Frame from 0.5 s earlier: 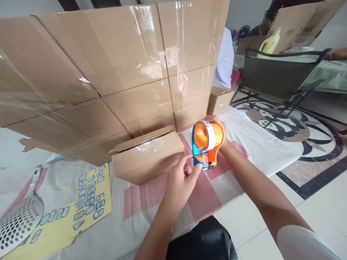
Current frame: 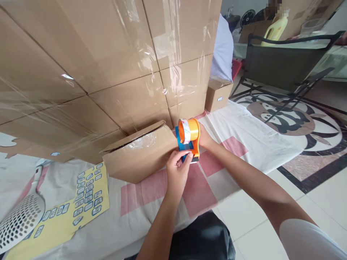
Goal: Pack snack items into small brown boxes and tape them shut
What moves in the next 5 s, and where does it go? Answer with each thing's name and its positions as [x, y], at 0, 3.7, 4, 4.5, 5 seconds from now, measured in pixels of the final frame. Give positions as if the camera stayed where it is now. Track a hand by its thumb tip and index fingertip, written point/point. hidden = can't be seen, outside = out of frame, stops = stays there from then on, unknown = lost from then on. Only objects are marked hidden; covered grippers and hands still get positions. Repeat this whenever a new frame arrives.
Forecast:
orange and blue tape dispenser: [188, 139] hidden hidden [201, 122] [201, 122]
strip of clear tape: hidden [196, 161] [194, 160] [194, 168] [181, 157]
left hand: [191, 154]/[192, 154] [193, 160]/[198, 164] [194, 158]/[196, 164] [194, 160]/[196, 165] [182, 155]/[185, 158]

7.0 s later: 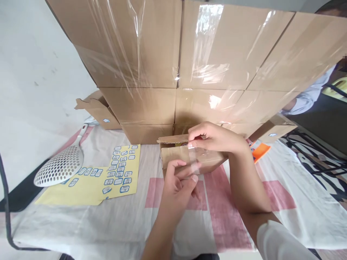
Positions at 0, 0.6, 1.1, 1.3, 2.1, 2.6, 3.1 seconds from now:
small brown cardboard box: [191, 155] [191, 155] [192, 155] [190, 154] [189, 155] [194, 166] outside
strip of clear tape: [193, 159] [190, 148] [190, 147] [189, 148] [189, 149] [194, 160] outside
left hand: [197, 172]/[186, 168] [183, 169]/[181, 162] [193, 165]/[197, 158] [194, 166]/[197, 160] [195, 168]/[197, 161] [184, 172]/[183, 176] [183, 181]/[179, 192]
right hand: [187, 144]/[196, 149] [187, 139]/[192, 141] [188, 141]/[193, 144] [185, 142]/[191, 143] [182, 144]/[188, 141] [215, 194]/[215, 147] outside

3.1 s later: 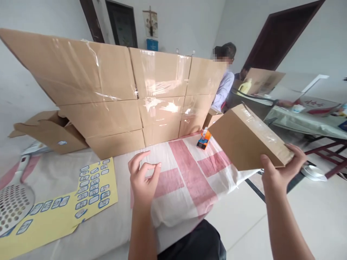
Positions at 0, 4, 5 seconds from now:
small brown cardboard box: [54, 134] [147, 164] [140, 164]
white snack pouch: [35, 148] [109, 128] [147, 147]
left hand: [158, 163]/[156, 172] [104, 139]/[88, 132] [118, 153]/[118, 152]
right hand: [262, 155]/[285, 142] [165, 170]/[165, 139] [173, 160]/[162, 152]

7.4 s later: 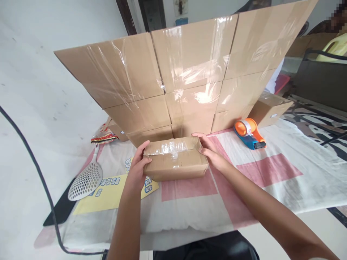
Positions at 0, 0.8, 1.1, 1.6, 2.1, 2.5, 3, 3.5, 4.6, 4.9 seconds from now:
orange and blue tape dispenser: [249, 134] [249, 134] [249, 134] [249, 134] [250, 137] [252, 137] [239, 143] [233, 145] [238, 142] [237, 143]
small brown cardboard box: [175, 159] [176, 158] [177, 158] [180, 158] [179, 158] [179, 158] [179, 166] stops
left hand: [149, 158]/[149, 142] [177, 167]/[178, 155] [177, 165]/[176, 149] [181, 166]/[181, 148] [180, 160]/[177, 153] [183, 153]/[178, 155] [247, 168]/[248, 165] [237, 164]/[232, 156] [241, 162]/[237, 165] [239, 162]/[238, 165]
right hand: [199, 151]/[193, 137] [199, 153]/[192, 137] [197, 150]/[192, 135] [259, 124]/[256, 124] [253, 131]/[251, 137] [258, 129]/[254, 138] [247, 135]/[242, 144] [242, 142]/[240, 149] [244, 136]/[246, 146] [245, 132]/[247, 145]

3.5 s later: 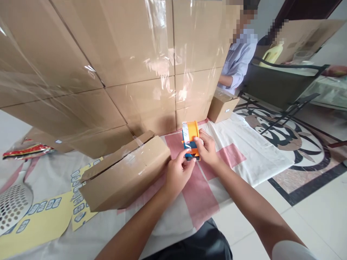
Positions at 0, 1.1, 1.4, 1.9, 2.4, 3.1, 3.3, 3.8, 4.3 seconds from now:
orange and blue tape dispenser: [190, 140] [195, 137] [195, 137] [195, 136] [208, 129] [190, 140] stops
strip of clear tape: hidden hidden hidden [195, 157] [196, 165] [187, 159] [187, 166] [143, 162] [117, 165]
left hand: [193, 158]/[191, 151] [196, 157]/[194, 159] [196, 157]/[196, 159] [197, 161]/[198, 163] [197, 165]/[199, 168] [186, 159]/[187, 159] [186, 170]/[191, 171] [149, 173]/[138, 158] [120, 173]/[106, 167]
right hand: [195, 137]/[195, 144] [198, 130]/[201, 140] [199, 126]/[203, 138] [202, 123]/[203, 135] [214, 119]/[213, 131] [194, 144]/[193, 142] [184, 172]/[181, 167] [114, 153]/[136, 152] [110, 149]/[113, 159]

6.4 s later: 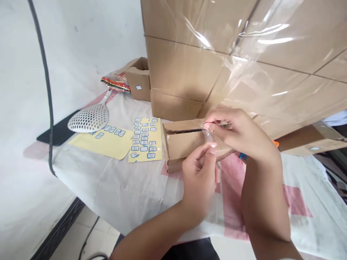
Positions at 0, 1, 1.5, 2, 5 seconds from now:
strip of clear tape: [208, 136] [205, 139] [202, 138] [201, 135] hidden
left hand: [214, 145]/[218, 145] [225, 166]/[224, 149] [216, 163]/[218, 147] [218, 168]/[217, 150] [123, 97]/[107, 75]
right hand: [203, 125]/[207, 134] [198, 128]/[204, 132] [198, 130]/[203, 132] [193, 124]/[208, 122] [282, 163]/[296, 159]

